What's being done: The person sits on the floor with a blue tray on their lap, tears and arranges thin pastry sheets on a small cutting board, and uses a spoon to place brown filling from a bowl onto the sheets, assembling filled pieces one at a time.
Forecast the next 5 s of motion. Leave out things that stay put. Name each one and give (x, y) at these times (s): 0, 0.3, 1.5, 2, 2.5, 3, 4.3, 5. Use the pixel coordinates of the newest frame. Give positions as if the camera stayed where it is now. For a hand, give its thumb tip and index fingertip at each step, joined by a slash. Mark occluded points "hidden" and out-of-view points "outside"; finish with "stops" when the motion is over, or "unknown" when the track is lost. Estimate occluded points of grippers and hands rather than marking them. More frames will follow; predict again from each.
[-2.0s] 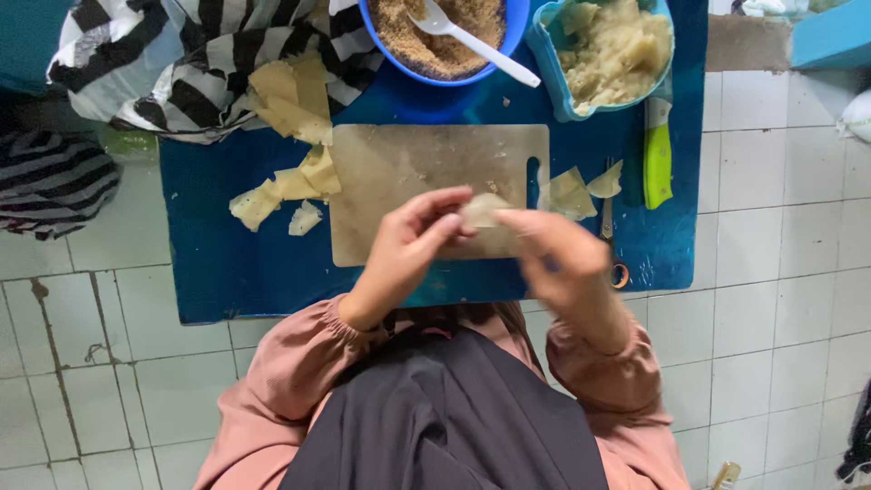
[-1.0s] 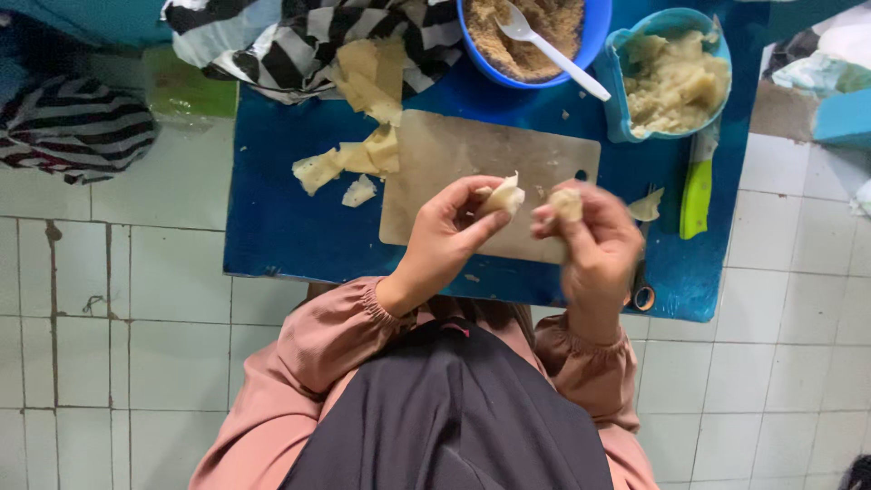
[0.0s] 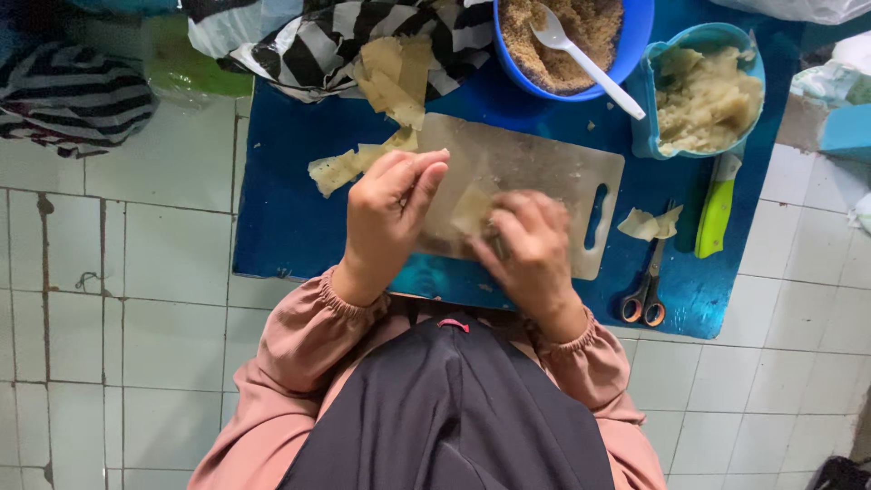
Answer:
white plastic spoon: (582, 61) (582, 61) (582, 61) (582, 61) (582, 61) (582, 61) (635, 110) (511, 237)
left hand: (440, 170)/(441, 157) (426, 169)/(432, 146) (466, 221)/(449, 204) (458, 217)/(448, 204) (466, 213)/(454, 212) (473, 216)/(474, 196) (454, 223)/(457, 191) (454, 218)/(456, 182)
right hand: (486, 237)/(498, 218) (500, 226)/(506, 211) (657, 161)/(661, 153) (527, 222)/(500, 188) (534, 199)/(523, 174) (652, 209)/(651, 173) (706, 118)/(671, 118) (535, 268)/(531, 256)

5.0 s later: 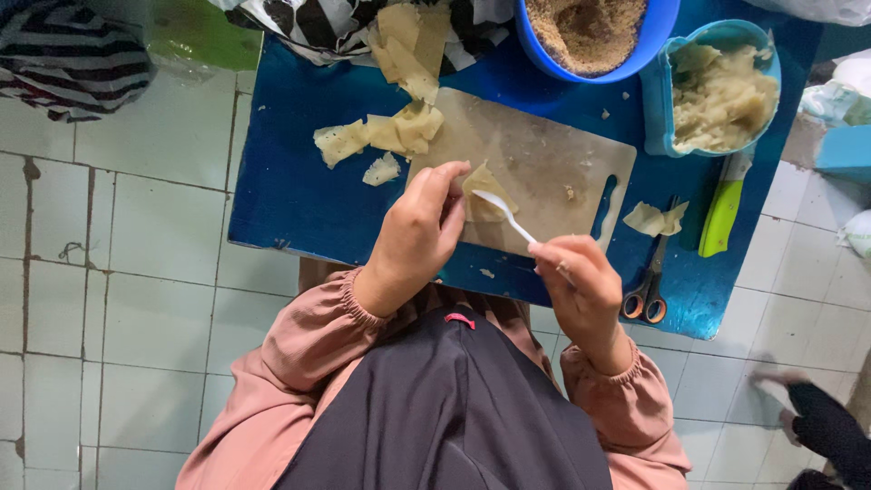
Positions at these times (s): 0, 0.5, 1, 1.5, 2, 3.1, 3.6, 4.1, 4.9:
white plastic spoon: (517, 226) (632, 76) (615, 17) stops
triangular pastry sheet: (485, 193) (494, 199) (496, 193) (493, 195) (489, 194) (486, 187) (487, 186) (488, 182) (496, 169)
left hand: (461, 202)/(465, 164) (472, 201)/(477, 176) (484, 209)/(482, 198) (479, 209)/(485, 176) (468, 227)/(471, 212) (469, 192)/(462, 185) (466, 197)/(466, 186) (465, 192)/(464, 178) (459, 182)/(479, 131)
right hand: (540, 259)/(537, 246) (671, 115)/(657, 116) (503, 213)/(520, 206) (502, 203)/(511, 186) (499, 226)/(498, 207) (496, 196)/(503, 187) (495, 195)/(496, 186) (494, 189)/(502, 177) (504, 191)/(498, 161)

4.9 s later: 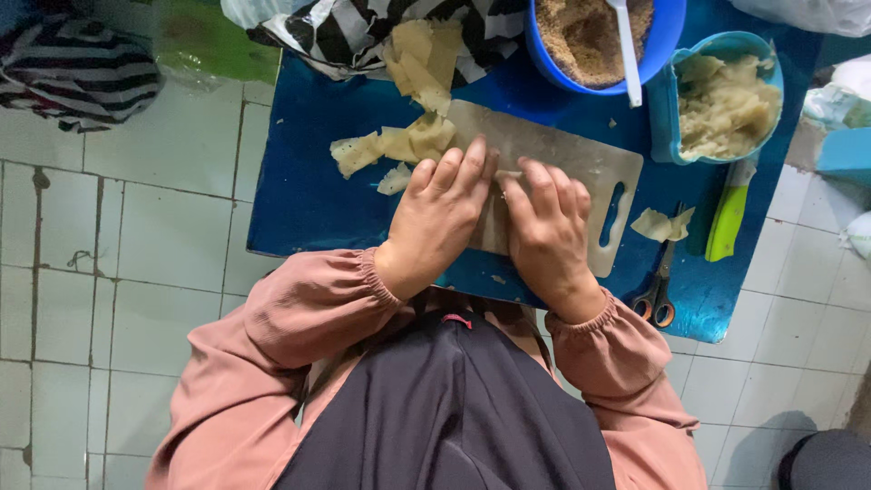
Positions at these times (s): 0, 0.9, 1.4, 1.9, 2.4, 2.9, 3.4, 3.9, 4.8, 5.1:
small square pastry piece: (430, 98) (430, 98) (439, 91) (494, 157) (477, 185) stops
thin triangular pastry sheet: (415, 71) (415, 71) (415, 71) (415, 71) (414, 56) (510, 84) (486, 155) (553, 198) (457, 148) (458, 146)
translucent pastry strip: hidden hidden hidden hidden hidden hidden (584, 156) (572, 138) stops
folded pastry wedge: hidden hidden hidden hidden hidden hidden hidden hidden (584, 210) (589, 193)
left hand: (470, 192)/(490, 142) (358, 132)/(352, 102) (378, 134)/(373, 92) (410, 166)/(405, 149) (421, 193)/(412, 155) (462, 186)/(448, 115) (463, 173)/(483, 157) (520, 213)/(530, 190) (536, 239)/(543, 223) (453, 173)/(451, 140)
right hand: (514, 201)/(509, 171) (656, 85)/(616, 70) (459, 93)/(451, 101) (504, 149)/(508, 138) (419, 65)/(432, 39) (527, 107)/(527, 92) (595, 175)/(590, 136) (581, 198)/(586, 191) (594, 218)/(600, 203) (591, 202)/(591, 189)

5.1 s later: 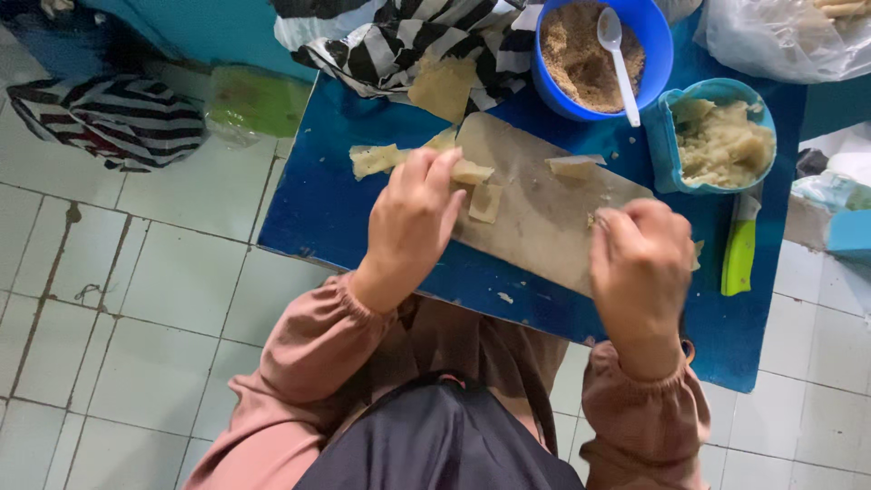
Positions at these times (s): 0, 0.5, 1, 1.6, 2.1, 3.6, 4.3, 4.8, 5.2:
small square pastry piece: (485, 203) (485, 203) (485, 203) (485, 203) hidden (530, 302) (533, 288) (524, 295) (526, 275)
thin triangular pastry sheet: (468, 171) (491, 153) (524, 231) (553, 268) (569, 200) (531, 236) stops
folded pastry wedge: (595, 220) (607, 224) (621, 229) stops
left hand: (462, 195)/(461, 162) (463, 155)/(486, 151) (510, 211)/(529, 205) (530, 292)/(543, 272) (531, 203)/(566, 182) (521, 307)/(520, 296) (520, 302)/(518, 290) (515, 309)/(522, 286) (519, 271)/(513, 264)
right hand: (598, 232)/(596, 218) (514, 166)/(510, 174) (565, 237)/(572, 240) (580, 246)/(587, 220) (587, 209)/(589, 199) (541, 296)/(547, 280) (530, 295)/(541, 279) (532, 298)/(542, 282) (533, 280)/(538, 272)

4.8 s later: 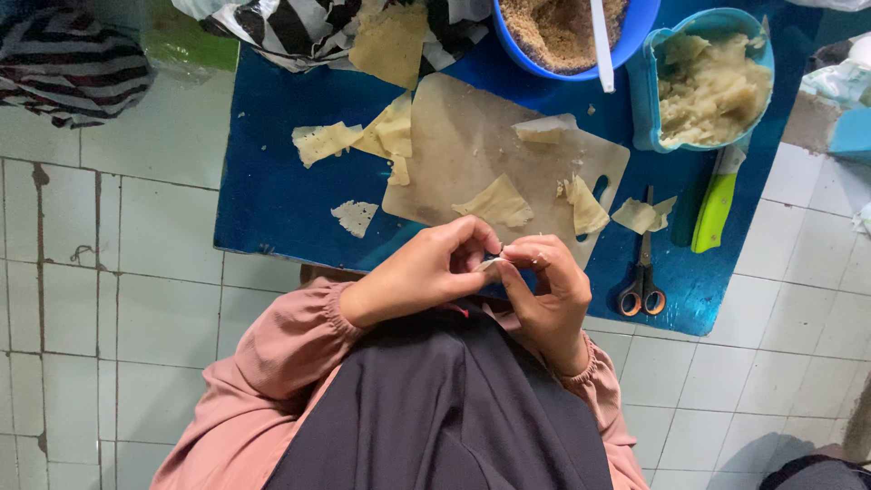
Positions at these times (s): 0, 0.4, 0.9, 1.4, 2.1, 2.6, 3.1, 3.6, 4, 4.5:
white plastic spoon: (600, 35) (600, 35) (600, 35) (600, 35) (600, 35) (600, 35) (618, 19) (638, 29) (627, 42) (631, 138)
small square pastry piece: (491, 265) (494, 243) hidden hidden hidden hidden hidden hidden hidden hidden
left hand: (484, 277)/(491, 252) (487, 239)/(482, 231) (483, 214)/(485, 211) (478, 211)/(493, 198) (487, 210)/(468, 197) (486, 212)/(483, 201) (483, 206)/(472, 203) (488, 212)/(488, 189) (484, 212)/(487, 189) (477, 215)/(481, 189)
right hand: (501, 264)/(510, 250) (504, 242)/(509, 234) (621, 203)/(631, 188) (654, 168)/(663, 162) (560, 217)/(530, 175) (658, 181)/(668, 152) (650, 59)/(658, 51) (686, 10)/(663, 22) (671, 23)/(652, 36) (699, 135)/(673, 143)

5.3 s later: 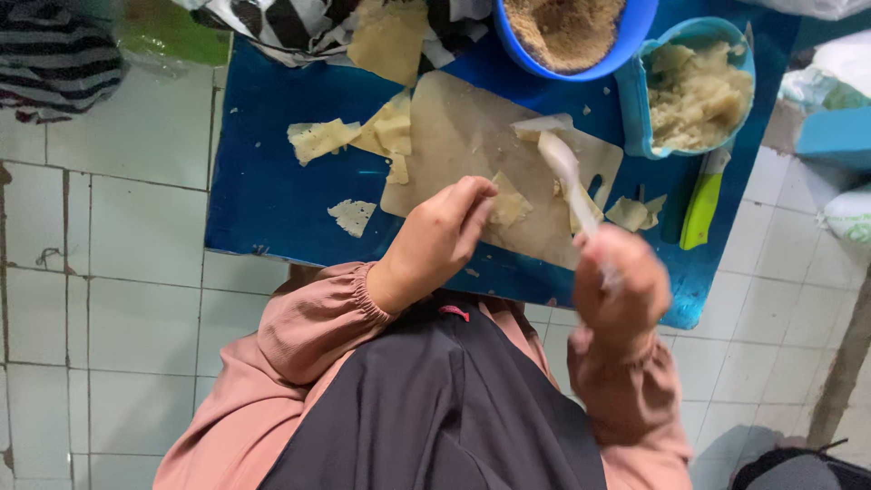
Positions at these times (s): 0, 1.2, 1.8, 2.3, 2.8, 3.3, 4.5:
white plastic spoon: (578, 204) (588, 43) stops
thin triangular pastry sheet: (508, 203) (507, 199) (498, 193) stops
left hand: (486, 208)/(488, 194) (497, 217)/(501, 198) (491, 216)/(489, 210) (470, 221)/(479, 210) (477, 207)/(480, 199) (481, 191)/(476, 178) (419, 194)/(438, 142)
right hand: (583, 242)/(603, 244) (515, 214)/(521, 203) (511, 210)/(520, 209) (507, 217)/(511, 206) (510, 211)/(512, 202) (510, 196)/(518, 190) (506, 203)/(512, 177)

